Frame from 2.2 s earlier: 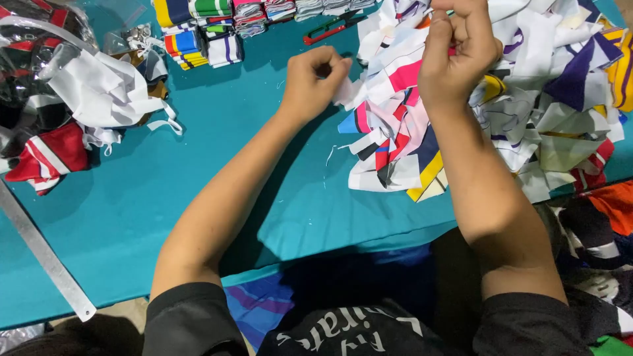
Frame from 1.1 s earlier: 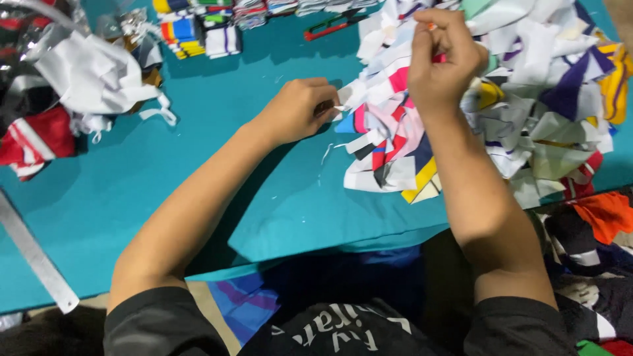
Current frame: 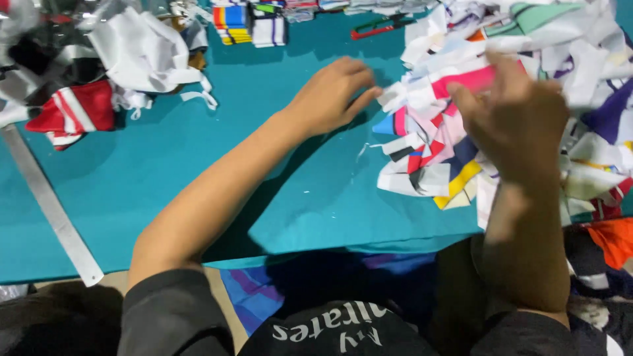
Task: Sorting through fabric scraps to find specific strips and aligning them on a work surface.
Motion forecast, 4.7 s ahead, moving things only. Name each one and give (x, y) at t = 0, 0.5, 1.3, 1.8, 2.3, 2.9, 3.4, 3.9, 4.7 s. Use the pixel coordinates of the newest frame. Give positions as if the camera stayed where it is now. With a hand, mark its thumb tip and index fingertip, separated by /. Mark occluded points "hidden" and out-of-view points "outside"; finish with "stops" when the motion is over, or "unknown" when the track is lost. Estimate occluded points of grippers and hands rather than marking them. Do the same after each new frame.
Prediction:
white fabric strip with black stripe: (398, 95) (402, 94) (369, 112) (393, 121) (394, 110) (420, 66) (385, 91) (433, 76) (352, 106)
left hand: (380, 93)/(368, 94) (426, 61)/(426, 56) (306, 146)/(308, 145) (429, 98)/(428, 87) (361, 130)/(357, 132) (428, 60)/(411, 70) (356, 106)/(338, 122) (447, 82)/(422, 93) (284, 124)/(261, 161)
right hand: (456, 79)/(486, 53) (454, 78)/(467, 63) (456, 73)/(457, 71) (453, 82)/(460, 77) (451, 87)/(458, 79) (452, 85)/(459, 78) (454, 84)/(461, 78) (434, 98)/(453, 46) (394, 107)/(408, 102)

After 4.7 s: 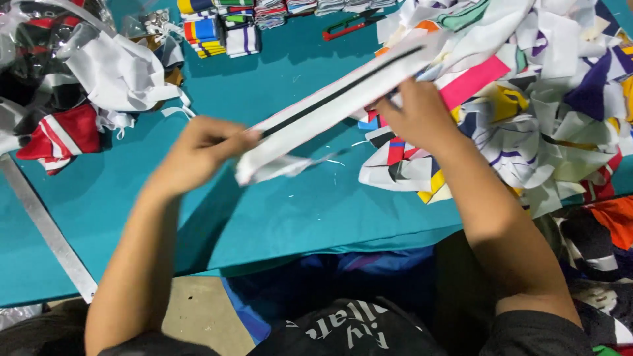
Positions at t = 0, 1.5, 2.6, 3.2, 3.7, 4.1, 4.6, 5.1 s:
white fabric strip with black stripe: (331, 107) (287, 149) (296, 116) (296, 114) (295, 119) (292, 121) (300, 139) (300, 105)
navy and yellow fabric strip: (444, 167) (444, 167) (444, 167) (457, 114) (446, 110) (434, 113) stops
left hand: (260, 132)/(240, 170) (312, 115)/(301, 110) (286, 105)/(268, 61) (290, 113)/(306, 112) (287, 113)/(300, 107) (279, 109)/(294, 93) (264, 115)/(283, 88) (288, 116)/(290, 126)
right hand: (374, 104)/(389, 98) (320, 129)/(308, 99) (420, 118)/(419, 91) (457, 129)/(461, 131) (370, 121)/(373, 124) (366, 111)/(360, 82) (297, 119)/(290, 123) (309, 98)/(293, 92)

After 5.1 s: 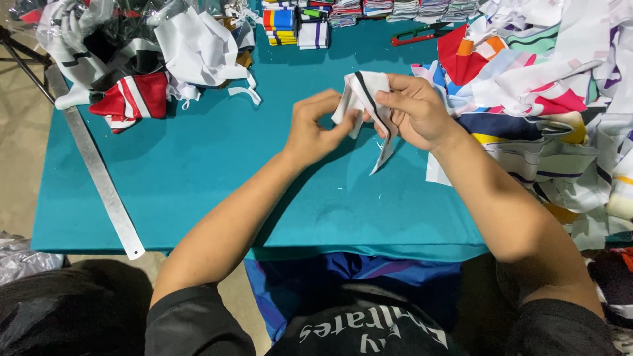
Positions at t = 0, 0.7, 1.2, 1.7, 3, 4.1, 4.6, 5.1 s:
white fabric strip with black stripe: (368, 101) (379, 95) (364, 118) (357, 113) (343, 97) (354, 128) (348, 131) (346, 132)
left hand: (358, 109)/(355, 119) (362, 111)/(369, 135) (359, 127)/(366, 138) (356, 130)/(369, 113) (335, 89)/(331, 65) (348, 113)/(353, 111) (347, 115)/(337, 115) (343, 115)/(340, 115)
right hand: (378, 95)/(360, 88) (379, 90)/(385, 49) (364, 107)/(357, 71) (355, 118)/(352, 71) (351, 106)/(347, 104) (355, 107)/(356, 112) (346, 108)/(357, 119) (348, 109)/(360, 126)

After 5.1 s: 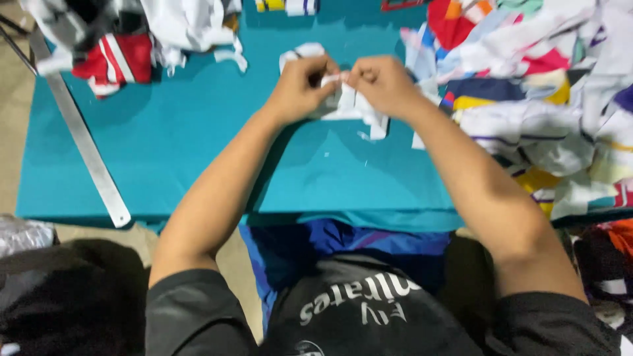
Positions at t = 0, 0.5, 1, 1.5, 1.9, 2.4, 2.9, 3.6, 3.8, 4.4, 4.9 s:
white fabric strip with black stripe: (341, 99) (347, 102) (343, 102) (337, 101) (343, 103) (345, 108) (331, 100) (344, 96) (344, 82) (353, 85) (344, 86)
left hand: (338, 80)/(334, 81) (347, 81)/(340, 87) (338, 84)/(344, 80) (335, 85)/(340, 84) (345, 83)/(342, 88) (348, 96)/(330, 101) (333, 89)/(334, 97) (339, 71)/(314, 91) (332, 64)/(320, 86) (371, 90)/(369, 93) (353, 85)/(355, 86)
right hand: (343, 76)/(356, 93) (348, 78)/(363, 94) (347, 76)/(358, 96) (342, 75)/(353, 93) (346, 72)/(360, 92) (363, 89)/(364, 72) (335, 111)/(346, 99) (369, 101)/(373, 103) (368, 78)/(370, 83) (373, 80)/(367, 75) (364, 85)/(359, 75)

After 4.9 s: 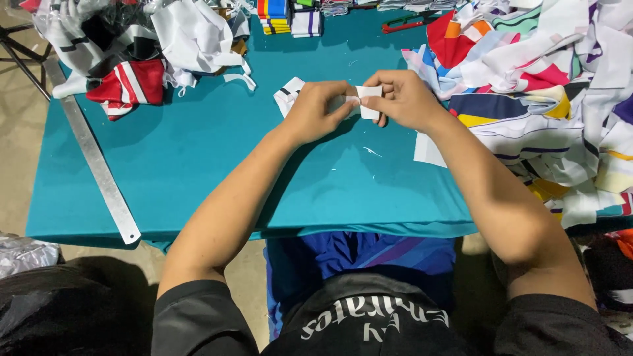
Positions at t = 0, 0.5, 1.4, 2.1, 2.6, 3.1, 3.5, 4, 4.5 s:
white fabric strip with black stripe: (346, 102) (336, 123) (344, 156) (346, 163) (363, 169) (372, 171) (361, 162) (368, 182) (367, 164)
left hand: (354, 101)/(357, 102) (367, 149)/(371, 147) (375, 186)/(389, 185) (367, 180)/(363, 180) (313, 184)/(307, 194) (297, 190)/(306, 171) (280, 166)/(279, 165) (303, 213)/(309, 198) (300, 187)/(291, 186)
right hand: (365, 101)/(360, 91) (384, 136)/(379, 129) (390, 167)/(381, 160) (387, 170)/(384, 179) (436, 145)/(427, 145) (456, 148)/(458, 145) (445, 153)/(431, 152) (443, 153)/(439, 143) (454, 145)/(449, 139)

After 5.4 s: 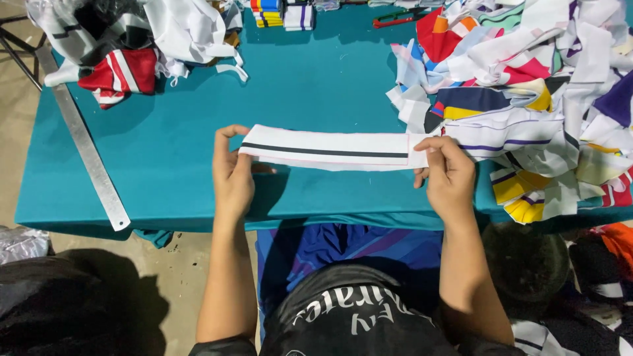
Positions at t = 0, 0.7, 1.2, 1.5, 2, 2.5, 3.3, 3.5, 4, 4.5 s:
white fabric strip with black stripe: (334, 149) (344, 154) (356, 157) (354, 155) (321, 163) (311, 163) (316, 164) (311, 159) (322, 168) (345, 162)
left hand: (247, 152)/(249, 133) (263, 150)/(266, 129) (276, 156)/(275, 150) (277, 154)/(274, 156) (301, 167)/(289, 154) (305, 171)/(294, 155) (299, 163)/(298, 159) (296, 161)/(298, 157) (316, 172)/(315, 168) (319, 165)/(322, 160)
right hand: (435, 147)/(417, 147) (425, 150)/(426, 143) (446, 143)/(445, 147) (444, 146)/(445, 145) (340, 146)/(341, 142) (330, 155)/(325, 154) (331, 159)/(328, 155) (309, 163)/(301, 159) (318, 177)/(296, 149) (366, 155)/(361, 154)

